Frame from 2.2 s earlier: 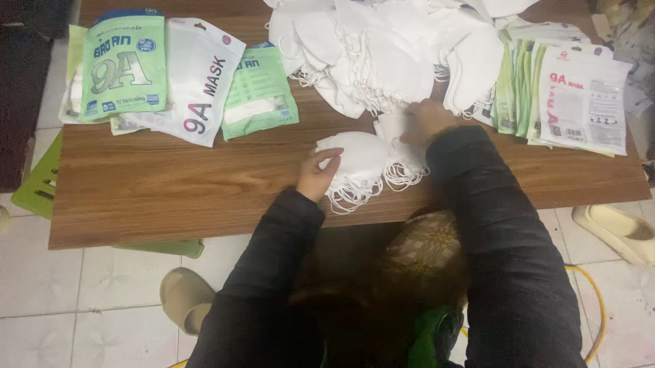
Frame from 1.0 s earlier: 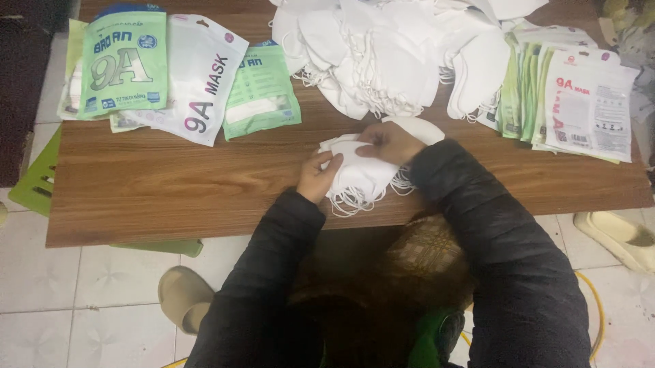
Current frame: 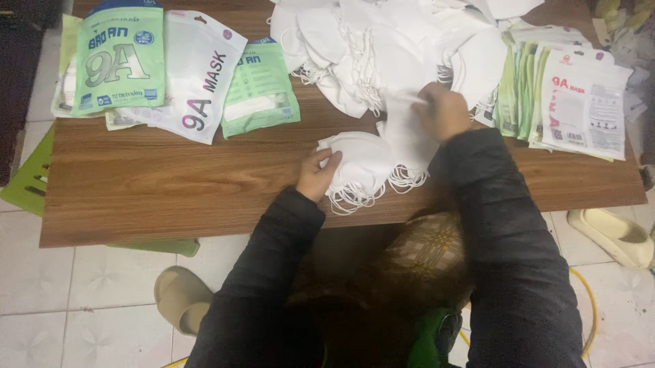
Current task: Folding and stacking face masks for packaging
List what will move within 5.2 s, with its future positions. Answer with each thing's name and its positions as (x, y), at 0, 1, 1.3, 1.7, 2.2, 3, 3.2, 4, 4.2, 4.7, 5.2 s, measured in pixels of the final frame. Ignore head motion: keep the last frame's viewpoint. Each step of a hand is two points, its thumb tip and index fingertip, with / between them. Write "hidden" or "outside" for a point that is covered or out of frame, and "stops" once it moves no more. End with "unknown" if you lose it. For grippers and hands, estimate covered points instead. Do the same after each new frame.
white folded face mask: (411, 125) (361, 165) (363, 161) (363, 161) (363, 161) hidden hidden hidden hidden hidden hidden
white folded face mask: hidden (410, 142) (410, 142) (406, 142) (413, 98) (363, 164) stops
right hand: (418, 107)/(421, 97) (357, 150)/(361, 145) (371, 135)/(374, 130) (402, 137)/(406, 118) (418, 87)/(424, 82) (360, 145)/(363, 139) (360, 143)/(363, 137) (397, 139)/(403, 124) (397, 141)/(404, 125) (401, 134)/(400, 127) (398, 142)/(403, 128)

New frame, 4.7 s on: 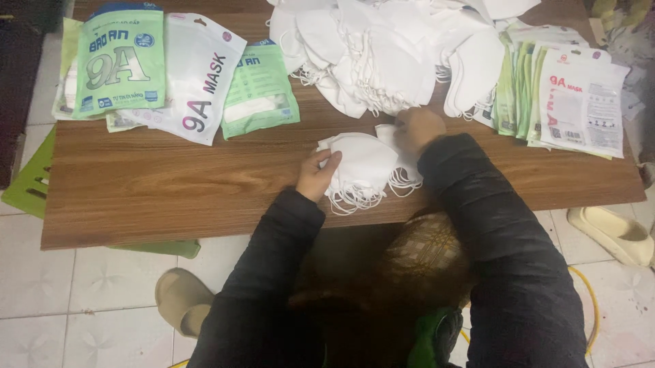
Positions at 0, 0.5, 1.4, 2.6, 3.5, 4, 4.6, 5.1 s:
white folded face mask: (403, 145) (404, 145) (406, 147) (367, 165) stops
right hand: (401, 134)/(400, 127) (398, 142)/(402, 128) (399, 142)/(403, 127) (360, 145)/(364, 139) (402, 125)/(404, 120) (420, 138)/(419, 120) (410, 132)/(405, 120) (409, 120)/(404, 111)

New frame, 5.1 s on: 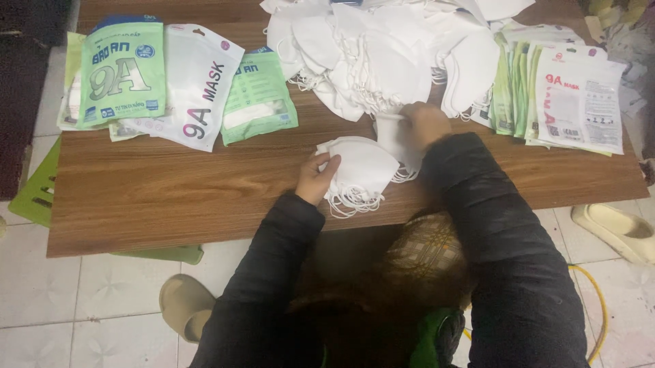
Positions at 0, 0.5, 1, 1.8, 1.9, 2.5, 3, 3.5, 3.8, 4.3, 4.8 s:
white folded face mask: (401, 137) (401, 133) (399, 130) (366, 167) (365, 167) (365, 165) (365, 165) hidden hidden hidden hidden
white folded face mask: hidden hidden hidden (402, 125) (402, 125) (399, 128) (398, 102) (372, 157) (370, 162) stops
right hand: (405, 122)/(399, 113) (407, 119)/(407, 109) (405, 110)/(401, 102) (363, 148)/(363, 143) (359, 149)/(359, 145) (398, 137)/(407, 112) (411, 93)/(412, 90) (378, 141)/(381, 138) (373, 147)/(377, 143) (370, 156)/(373, 151) (369, 153)/(371, 148)

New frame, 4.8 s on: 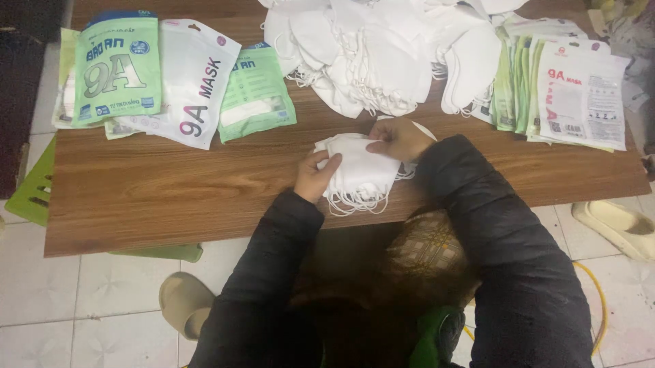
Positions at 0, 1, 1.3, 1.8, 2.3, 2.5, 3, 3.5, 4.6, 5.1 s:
white folded face mask: (408, 138) (404, 137) (402, 129) (392, 129) (367, 163) stops
white folded face mask: hidden hidden hidden hidden (414, 136) (414, 136) (404, 136) (405, 125) (363, 161) (359, 162)
right hand: (368, 149)/(371, 144) (403, 136)/(406, 117) (412, 122)/(406, 110) (402, 102)/(403, 97) (367, 147)/(366, 141) (369, 140)/(365, 136) (397, 136)/(407, 115) (415, 113)/(417, 106) (362, 141)/(362, 135) (368, 157)/(362, 138)

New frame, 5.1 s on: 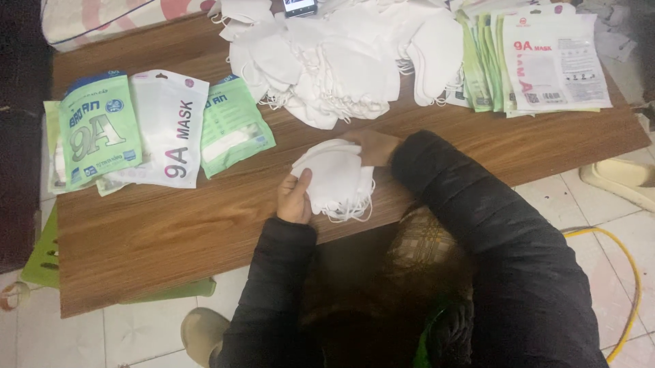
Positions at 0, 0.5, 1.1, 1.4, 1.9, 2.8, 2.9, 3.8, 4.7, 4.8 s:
white folded face mask: (347, 171) (347, 171) (347, 171) (347, 171) (347, 171) (377, 117) (378, 116) (344, 165) (335, 182) (335, 181)
white folded face mask: (334, 172) (382, 110) (376, 118) (356, 128) (337, 180) (335, 177) (334, 177) hidden hidden hidden
stack of white face masks: (337, 175) (382, 117) (376, 124) (366, 125) stops
right hand: (342, 166)/(335, 147) (388, 115)/(400, 78) (390, 116)/(391, 97) (362, 110)/(365, 100) (334, 162)/(335, 154) (379, 125)/(382, 101) (379, 129)/(381, 100) (337, 146)/(335, 137) (324, 161)/(325, 151) (324, 149)/(325, 139)

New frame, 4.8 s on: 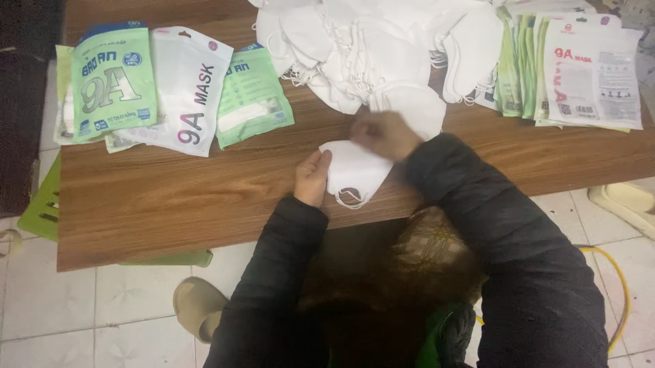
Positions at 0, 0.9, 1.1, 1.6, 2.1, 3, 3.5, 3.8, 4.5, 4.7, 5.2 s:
small bunch of white face masks: (413, 108) (413, 108) (413, 108) (413, 108) (413, 118) (388, 151) (382, 163) (363, 168) (356, 166) (357, 166) (360, 172)
right hand: (351, 135)/(353, 125) (397, 119)/(400, 94) (397, 121)/(403, 96) (395, 123)/(401, 97) (402, 115)/(406, 104) (366, 138)/(356, 121) (364, 143)/(348, 121) (347, 148)/(346, 133) (346, 144)/(343, 134) (343, 144)/(341, 135) (346, 152)/(345, 145)

